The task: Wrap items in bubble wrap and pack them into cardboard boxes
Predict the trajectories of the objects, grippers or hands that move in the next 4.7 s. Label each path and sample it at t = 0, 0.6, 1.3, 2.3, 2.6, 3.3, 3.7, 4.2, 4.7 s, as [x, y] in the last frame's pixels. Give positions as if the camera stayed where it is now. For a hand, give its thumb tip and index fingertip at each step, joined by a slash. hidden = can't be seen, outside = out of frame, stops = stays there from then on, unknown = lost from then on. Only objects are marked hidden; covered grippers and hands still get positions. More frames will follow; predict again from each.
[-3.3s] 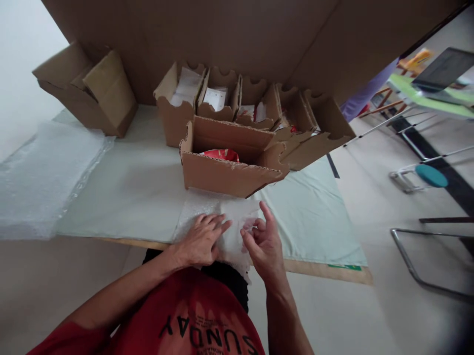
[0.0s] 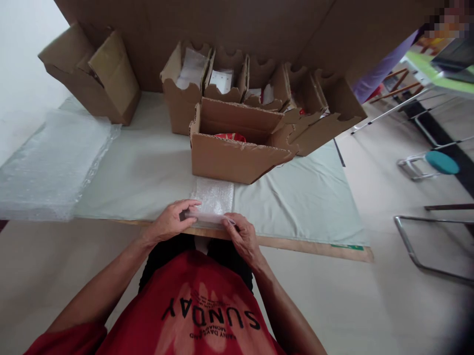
bubble wrap sheet: [212, 202] [212, 203] [213, 202] [214, 198] [212, 200] [212, 212] [222, 217] [231, 199] [276, 119]
left hand: [194, 217]/[200, 203] [198, 207]/[199, 192] [200, 210]/[203, 197] [201, 194]/[202, 184] [202, 198]/[204, 182] [214, 212]/[209, 215] [216, 216]/[218, 218] [221, 198]/[220, 201] [270, 112]/[262, 119]
right hand: [225, 220]/[220, 220] [228, 212]/[229, 199] [227, 225]/[219, 214] [225, 199]/[230, 192] [225, 202]/[225, 201] [220, 219]/[225, 201] [220, 222]/[217, 213] [233, 208]/[235, 200] [279, 186]/[278, 182]

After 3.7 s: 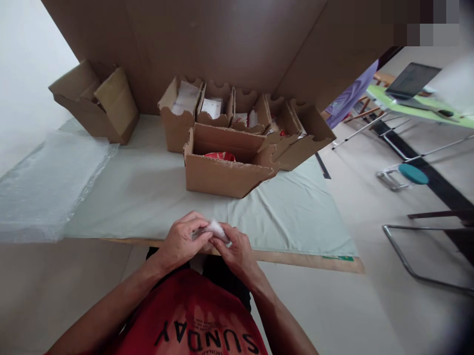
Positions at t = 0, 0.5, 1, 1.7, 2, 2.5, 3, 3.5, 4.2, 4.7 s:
bubble wrap sheet: [215, 231] [222, 213] [258, 142] [252, 174] [250, 165] [250, 165] [250, 165] [260, 180] [259, 172] [257, 173]
cardboard box with red snack bag: [227, 165] [227, 165] [227, 165] [227, 165] [227, 165] [227, 165] [232, 167] [241, 185] [233, 179] [233, 179]
left hand: [208, 230]/[210, 232] [212, 212]/[212, 216] [252, 136]/[247, 142] [248, 166]/[248, 170] unknown
right hand: [213, 237]/[210, 227] [224, 222]/[226, 214] [266, 200]/[265, 196] [250, 204]/[247, 201] [251, 204]/[247, 202] [260, 195]/[262, 187] [273, 180]/[257, 168] [279, 202]/[259, 183] [288, 198]/[266, 179] [284, 199]/[265, 181]

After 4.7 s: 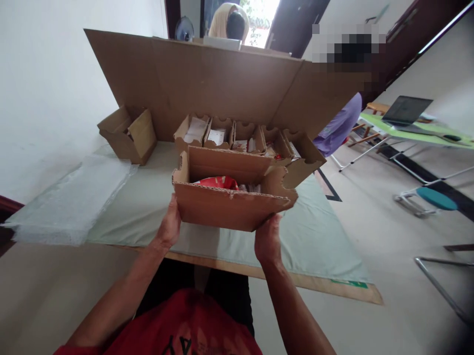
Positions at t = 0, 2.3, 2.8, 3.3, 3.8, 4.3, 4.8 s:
bubble wrap sheet: [250, 188] hidden hidden [170, 127] stops
cardboard box with red snack bag: [230, 193] hidden hidden [164, 139] stops
cardboard box with several snack packets: [129, 135] [129, 135] [129, 135] [133, 136] [128, 131] [100, 143] [142, 184]
right hand: [274, 211]/[259, 197] [184, 200]/[181, 194] [185, 198]/[181, 194] [186, 196]/[183, 194] [186, 195]/[183, 194] [186, 194]/[181, 193] [181, 199]/[177, 195]

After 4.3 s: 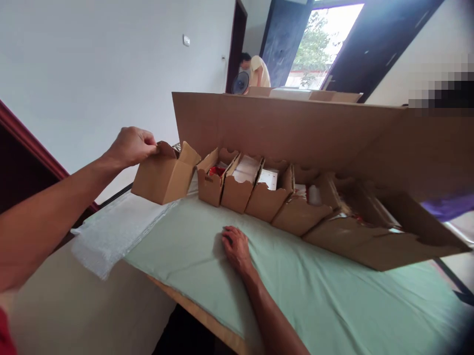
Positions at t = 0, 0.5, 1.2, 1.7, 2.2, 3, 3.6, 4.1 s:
cardboard box with several snack packets: [166, 174] [185, 238] [199, 235] [278, 282] [317, 293] [327, 280] [320, 276] [323, 275]
left hand: [163, 148]/[162, 149] [199, 236]/[202, 237] [161, 208]/[174, 206] unknown
right hand: [227, 237]/[222, 235] [225, 250]/[220, 242] [200, 297]/[232, 259] [276, 323]/[285, 299] [309, 324]/[318, 315] [310, 315]/[328, 317] [308, 313]/[325, 320] unknown

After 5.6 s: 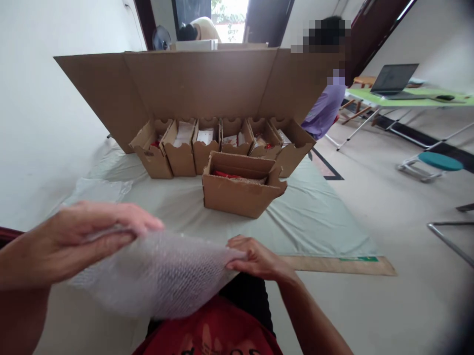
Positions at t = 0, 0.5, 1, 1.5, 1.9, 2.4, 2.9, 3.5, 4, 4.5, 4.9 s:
bubble wrap sheet: [159, 273] [223, 234] [220, 243] [222, 235] [221, 234] [222, 231] [220, 232] [220, 228] [221, 233] [222, 231] [228, 233]
left hand: [129, 234]/[142, 228] [163, 256]/[174, 255] [167, 257]/[175, 253] [172, 235]/[171, 239] [173, 233]/[172, 235] [174, 227]/[172, 228] [241, 247]/[244, 235] [209, 241]/[213, 226] [214, 241]/[214, 226] [201, 241]/[201, 226] [176, 238]/[175, 220]
right hand: [223, 266]/[231, 272] [281, 266]/[274, 266] [275, 269]/[274, 271] [281, 245]/[282, 247] [270, 231]/[272, 234] [271, 233]/[273, 236] [271, 234]/[272, 237] [251, 241]/[248, 230] [270, 242]/[270, 231] [249, 245]/[248, 233] [286, 248]/[286, 241]

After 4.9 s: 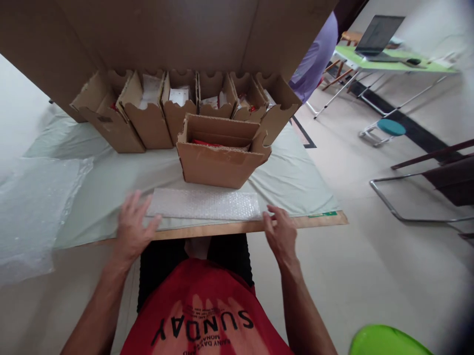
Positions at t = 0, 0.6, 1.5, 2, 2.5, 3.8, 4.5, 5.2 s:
cardboard box with several snack packets: [221, 152] [221, 156] [211, 145] [211, 145] [211, 145] [215, 154] [210, 147] [210, 147]
bubble wrap sheet: [203, 205] [203, 205] [206, 207] [203, 208] [205, 204] [205, 205] [205, 200] [185, 200]
left hand: [157, 216]/[153, 198] [192, 185]/[177, 163] [192, 217]/[194, 208] [233, 222]/[240, 219] [231, 222]/[238, 219] [232, 228]/[241, 219] [231, 223]/[239, 217] [216, 210]/[227, 203]
right hand: [268, 213]/[268, 207] [237, 179]/[242, 165] [238, 210]/[235, 203] [250, 210]/[257, 215] [255, 211]/[259, 209] [243, 161]/[234, 163] [258, 209]/[259, 211] [228, 202]/[230, 197]

